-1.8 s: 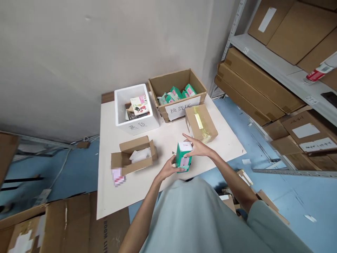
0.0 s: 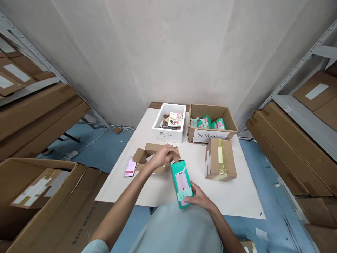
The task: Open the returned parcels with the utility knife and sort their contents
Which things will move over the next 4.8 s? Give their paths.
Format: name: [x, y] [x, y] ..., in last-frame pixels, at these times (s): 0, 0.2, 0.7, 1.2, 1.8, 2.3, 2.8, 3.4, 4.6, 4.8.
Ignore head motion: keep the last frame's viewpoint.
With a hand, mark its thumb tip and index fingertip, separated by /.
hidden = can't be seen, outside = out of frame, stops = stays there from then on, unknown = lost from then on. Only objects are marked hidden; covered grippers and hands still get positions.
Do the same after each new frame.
green product box: [182, 184] [185, 181] [185, 183] [182, 196] [198, 176] [198, 177] [198, 168] stops
pink bottle: hidden hidden hidden hidden [170, 148] [180, 153] [188, 161] [182, 165] [192, 171] [190, 168]
left hand: [172, 156]/[178, 156] [174, 157]/[178, 160] [175, 163]/[167, 165] [166, 186]/[168, 175] [160, 136]/[154, 136] [173, 138]/[166, 138] [180, 142]/[180, 145] [178, 146]/[180, 144] [188, 155]/[189, 152] [187, 154]/[187, 150]
right hand: [184, 201]/[180, 182] [186, 197]/[182, 180] [188, 199]/[184, 185] [188, 209]/[183, 201] [198, 188]/[202, 176] [197, 176]/[201, 167] [190, 176]/[195, 170] [195, 178]/[183, 178] [202, 179]/[190, 184] [202, 177]/[191, 180]

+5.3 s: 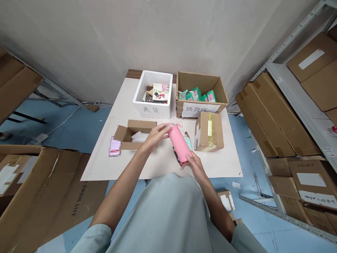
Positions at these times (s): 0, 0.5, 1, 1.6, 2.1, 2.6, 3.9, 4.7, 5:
green product box: [188, 143] [188, 143] [185, 146] [186, 151] [183, 151] [178, 148] [178, 151] [180, 155] [180, 155]
pink bottle: [180, 145] [174, 140] [167, 137] [170, 136] [174, 134] [174, 139] hidden hidden hidden
left hand: [173, 126]/[175, 126] [167, 130]/[167, 125] [164, 131]/[160, 126] [165, 128]/[163, 123] [172, 133]/[167, 119] [179, 142]/[176, 132] [175, 141]/[173, 137] [172, 143]/[173, 143] [173, 142]/[172, 143]
right hand: [185, 155]/[182, 150] [186, 144]/[179, 150] [185, 156]/[191, 149] [185, 162]/[190, 151] [183, 163]/[187, 148] [179, 161]/[183, 148] [180, 160]/[184, 145] stops

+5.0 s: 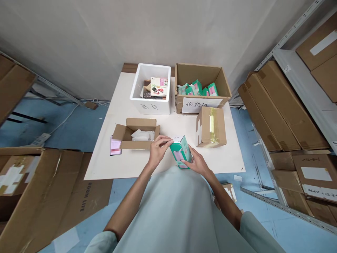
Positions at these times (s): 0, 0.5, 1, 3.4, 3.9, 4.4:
green product box: [181, 153] [181, 155] [178, 147] [186, 82] stops
open cardboard box with white padding: [137, 134] [137, 134] [137, 134] outside outside hidden
left hand: [173, 141]/[173, 141] [174, 139]/[174, 135] [176, 126]/[175, 126] [212, 221]/[214, 210] [204, 160]/[201, 160] [187, 129]/[184, 128]
right hand: [182, 161]/[186, 143] [183, 157]/[181, 145] [186, 149]/[182, 143] outside unknown

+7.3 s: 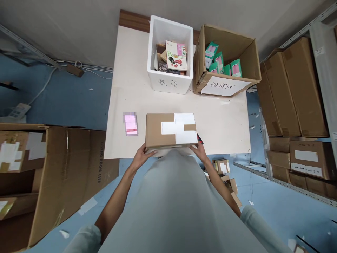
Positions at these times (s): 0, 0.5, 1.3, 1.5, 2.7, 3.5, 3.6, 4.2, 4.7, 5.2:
cardboard parcel with yellow tape: [171, 131] [170, 134] [183, 128] [180, 129] [170, 142] [168, 133] [171, 134] [194, 137] [192, 136] [190, 138]
red and black utility knife: [200, 139] [200, 139] [200, 139] [200, 139] [200, 139] [195, 133] [200, 137] [210, 135] [184, 139] [181, 138]
left hand: [158, 150]/[154, 140] [153, 136]/[150, 133] [185, 148]/[180, 134] [174, 144]/[166, 131] [150, 150]/[144, 146] [149, 137]/[146, 135] [153, 137]/[150, 136] [176, 138]/[173, 133] [173, 139]/[174, 132] [173, 139]/[175, 133]
right hand: [187, 144]/[189, 137] [193, 132]/[192, 132] [210, 132]/[206, 133] [204, 132]/[202, 132] [195, 146]/[195, 146] [195, 139]/[195, 135] [199, 138]/[200, 135] [209, 136]/[205, 132] [184, 140]/[184, 137] [187, 139]/[183, 136]

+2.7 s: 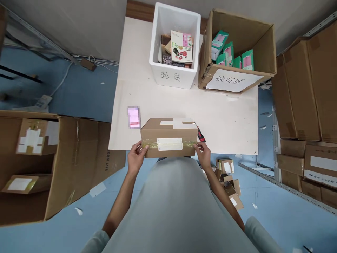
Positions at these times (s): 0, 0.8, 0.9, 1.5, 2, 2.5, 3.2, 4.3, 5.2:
cardboard parcel with yellow tape: [169, 138] [167, 129] [170, 130] [194, 134] [192, 133] [189, 135] [192, 134] [184, 131] [217, 122]
red and black utility knife: [201, 135] [197, 130] [202, 135] [210, 133] [183, 136] [180, 135] [208, 136] [216, 131] [242, 118]
left hand: [148, 144]/[143, 140] [147, 131]/[145, 129] [152, 132]/[149, 131] [175, 134]/[173, 128] [172, 135]/[174, 128] [173, 135]/[175, 128] [173, 135]/[173, 129] [167, 130]/[162, 127] [197, 130]/[196, 126]
right hand: [195, 143]/[195, 144] [197, 136]/[197, 132] [201, 136]/[202, 132] [209, 134]/[206, 130] [182, 137]/[183, 133] [185, 136]/[182, 132] [217, 137]/[212, 136] [217, 133]/[213, 132] [243, 120]/[239, 115]

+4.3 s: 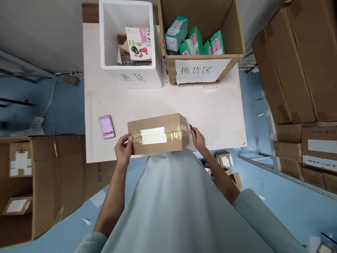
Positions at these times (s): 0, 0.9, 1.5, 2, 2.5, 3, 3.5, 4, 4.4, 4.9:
cardboard parcel with yellow tape: [157, 134] [186, 120] [183, 121] [182, 120] [183, 122] [182, 123] [157, 133] [150, 134] stops
red and black utility knife: [192, 129] [209, 112] [176, 137] [166, 131] [191, 122] [214, 113] [182, 129] [181, 135] [177, 132] [181, 142]
left hand: [133, 137]/[131, 134] [167, 132]/[169, 127] [169, 119]/[167, 112] [168, 119]/[167, 112] [167, 118]/[167, 111] [168, 123]/[157, 111] [152, 129]/[143, 114] [171, 129]/[174, 127] [169, 130]/[175, 127] [166, 133]/[174, 127]
right hand: [193, 131]/[190, 130] [209, 115]/[207, 109] [177, 141]/[175, 129] [176, 146]/[172, 129] unknown

